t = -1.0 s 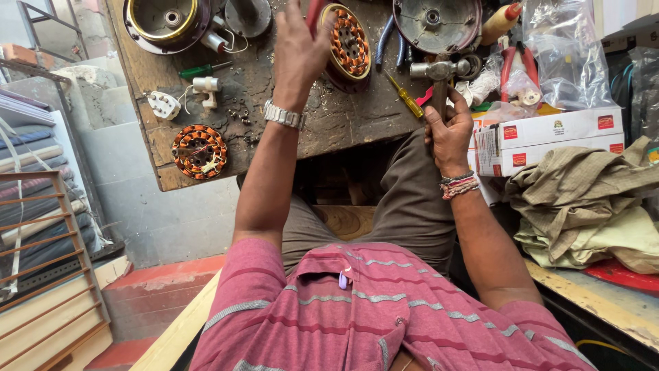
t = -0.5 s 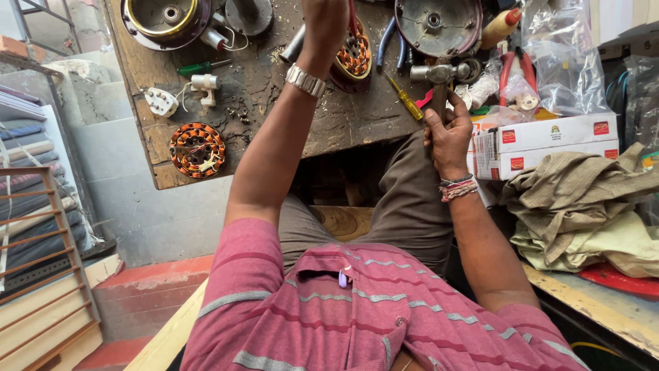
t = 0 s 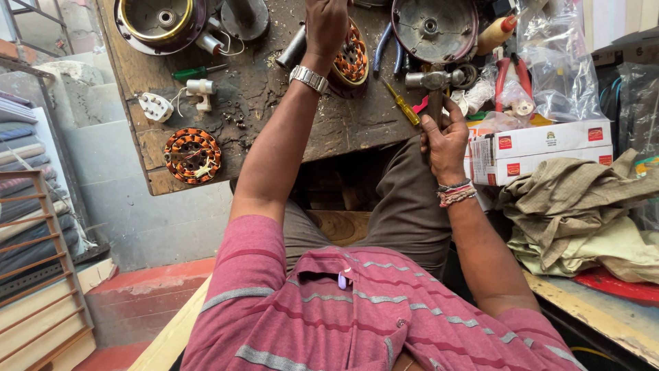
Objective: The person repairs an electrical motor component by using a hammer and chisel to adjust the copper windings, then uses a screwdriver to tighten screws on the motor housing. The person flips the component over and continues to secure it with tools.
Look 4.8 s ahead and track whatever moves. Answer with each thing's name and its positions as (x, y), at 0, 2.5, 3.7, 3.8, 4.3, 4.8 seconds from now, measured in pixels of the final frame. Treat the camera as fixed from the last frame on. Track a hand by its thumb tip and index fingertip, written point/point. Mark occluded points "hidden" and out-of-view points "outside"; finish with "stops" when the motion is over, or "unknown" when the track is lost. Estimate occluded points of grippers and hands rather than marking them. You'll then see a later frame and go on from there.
ball-peen hammer with wooden handle: (436, 93) hidden (361, 132) stops
red flat chisel: hidden hidden (301, 19) (306, 20) (306, 25) (309, 79)
left hand: outside/(349, 8) outside/(343, 11) (320, 17)/(314, 20) (319, 22)/(316, 22) (332, 37)/(314, 13) (303, 3)/(317, 19)
right hand: (424, 117)/(438, 95) (408, 13)/outside (367, 107)/(376, 89) (359, 85)/(370, 69) (361, 80)/(363, 56) (373, 152)/(379, 136)

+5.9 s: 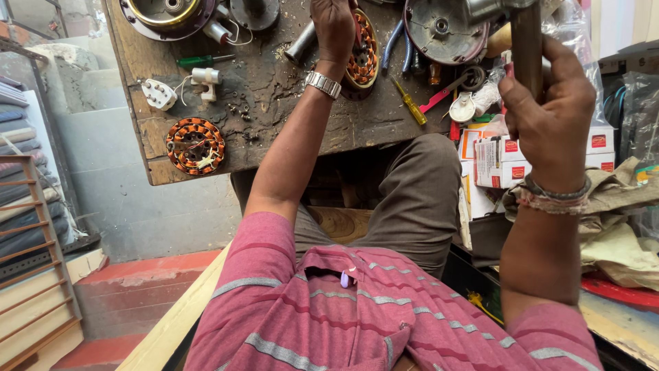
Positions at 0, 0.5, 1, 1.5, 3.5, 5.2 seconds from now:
red flat chisel: (357, 31) (358, 34) hidden hidden (353, 16) (339, 8)
left hand: outside/(347, 4) outside/(351, 2) outside/(350, 4) outside/(355, 3) outside outside
right hand: (499, 77)/(526, 35) (482, 16)/outside (479, 7)/outside (509, 1)/outside outside/(548, 5) (443, 28)/outside

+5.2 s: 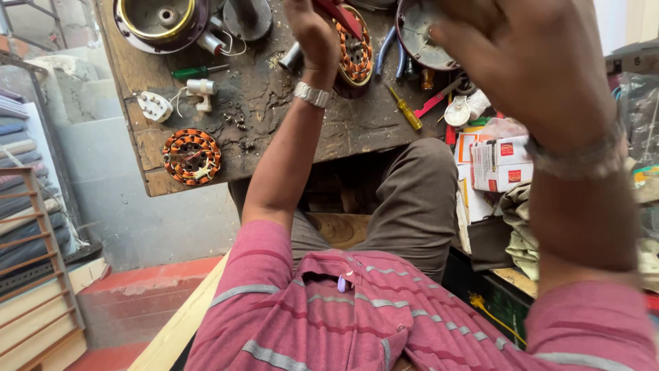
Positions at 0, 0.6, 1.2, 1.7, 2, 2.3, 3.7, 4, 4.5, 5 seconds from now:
ball-peen hammer with wooden handle: hidden (382, 134) (390, 147) stops
red flat chisel: (338, 14) (292, 129) (284, 132) stops
maroon motor housing with copper windings: (353, 49) (353, 49) (348, 48) (355, 55) (349, 57) (335, 60) (375, 82) (385, 85) stops
round maroon motor cover: (420, 36) (420, 36) (420, 36) (450, 36) (445, 49) (437, 65) (401, 82) (414, 87) (408, 79) (410, 85)
left hand: outside (316, 142)/(324, 132) (312, 51)/(337, 71) (334, 52)/(350, 50) (326, 52)/(341, 44) (308, 57)/(343, 44) (353, 64)/(368, 44) (359, 66)/(375, 47) stops
right hand: (442, 40)/outside (387, 152)/(385, 133) (358, 44)/(361, 38) (457, 60)/(433, 67) (439, 80)/(433, 73) (436, 96)/(454, 62) (421, 63)/(383, 57) (438, 66)/(392, 55) (437, 50)/(396, 58) (428, 43)/(387, 46)

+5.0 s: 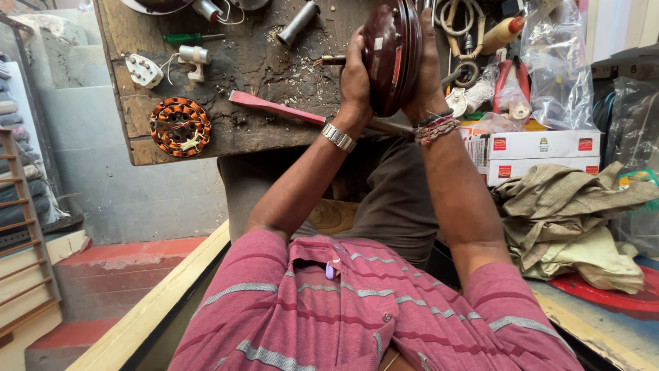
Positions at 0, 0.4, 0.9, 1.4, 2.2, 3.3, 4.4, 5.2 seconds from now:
ball-peen hammer with wooden handle: (385, 127) (385, 127) (385, 127) (385, 127) (469, 56) (482, 67) (447, 62) (517, 96)
maroon motor housing with copper windings: (383, 58) (383, 58) (392, 53) (357, 55) (336, 55) (380, 51) (382, 55) (364, 77)
round maroon motor cover: (409, 57) (408, 57) (419, 54) (380, 53) (337, 50) (386, 47) (386, 48) hidden
left hand: (356, 37)/(376, 21) (357, 40)/(374, 25) (363, 35)/(366, 20) (337, 34)/(379, 27) (324, 41)/(369, 33) (392, 43)/(429, 43) (396, 42)/(428, 32) (368, 64)/(366, 31)
right hand: (431, 15)/(387, 17) (431, 11)/(385, 18) (433, 11)/(390, 11) (420, 23)/(398, 22) (447, 117)/(476, 78) (460, 124)/(497, 93) (434, 108)/(467, 56) (522, 122)/(531, 108)

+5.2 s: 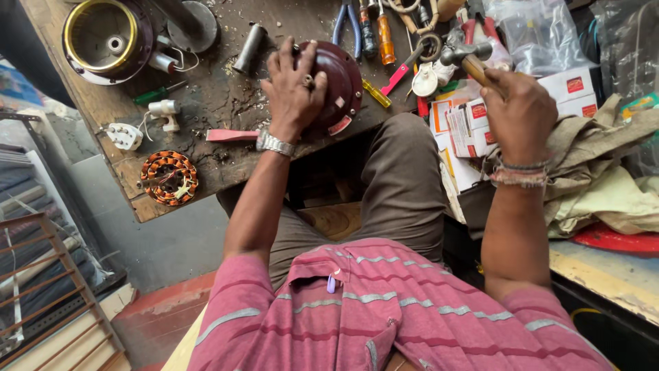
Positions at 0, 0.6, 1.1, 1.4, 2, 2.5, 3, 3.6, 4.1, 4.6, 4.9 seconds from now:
ball-peen hammer with wooden handle: (474, 66) (481, 81) stops
maroon motor housing with copper windings: (321, 89) (333, 95) (348, 88) (348, 84) (335, 94) (335, 94) (335, 94) (335, 94) (335, 94) (335, 94) (341, 83)
yellow screwdriver: (376, 94) (376, 92) (414, 60) (384, 43) stops
left hand: (319, 76)/(308, 46) (330, 84)/(324, 52) (350, 76)/(344, 35) (351, 72)/(341, 32) (247, 134)/(245, 131) (261, 143)/(269, 130) (278, 150)/(287, 135) (197, 147)/(199, 145) (223, 151)/(220, 150) (347, 113)/(350, 113) (352, 86)/(323, 55)
right hand: (484, 91)/(490, 75) (377, 103)/(383, 89) (416, 72)/(426, 60) (386, 85)/(387, 77) (390, 83)/(388, 73) (390, 84)/(386, 74) (387, 86)/(384, 77) (389, 85)/(385, 78) (396, 85)/(393, 75) (347, 124)/(344, 106) (396, 55)/(398, 44)

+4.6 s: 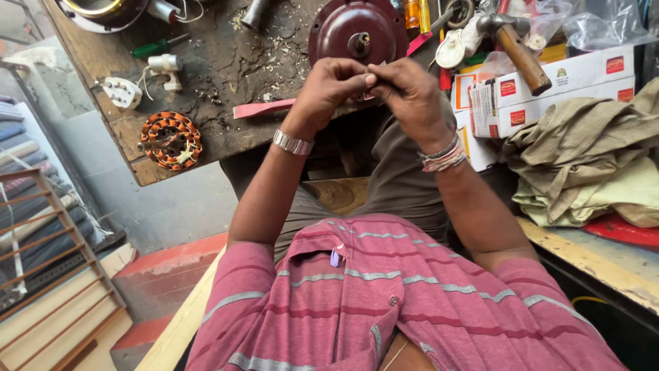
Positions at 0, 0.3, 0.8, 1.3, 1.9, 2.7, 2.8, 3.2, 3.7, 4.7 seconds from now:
maroon motor housing with copper windings: (357, 39) (368, 43) (375, 41) stops
left hand: (372, 78)/(375, 78) (380, 48)/(351, 9) (394, 52)/outside (394, 52)/outside (395, 53)/outside stops
right hand: (372, 90)/(371, 69) (432, 15)/(437, 3) (405, 13)/(411, 5) (404, 22)/(405, 15) (404, 21)/(406, 11) (402, 23)/(403, 11) (404, 22)/(405, 11) (404, 25)/(407, 7) (406, 24)/(408, 6) (407, 23)/(406, 13)

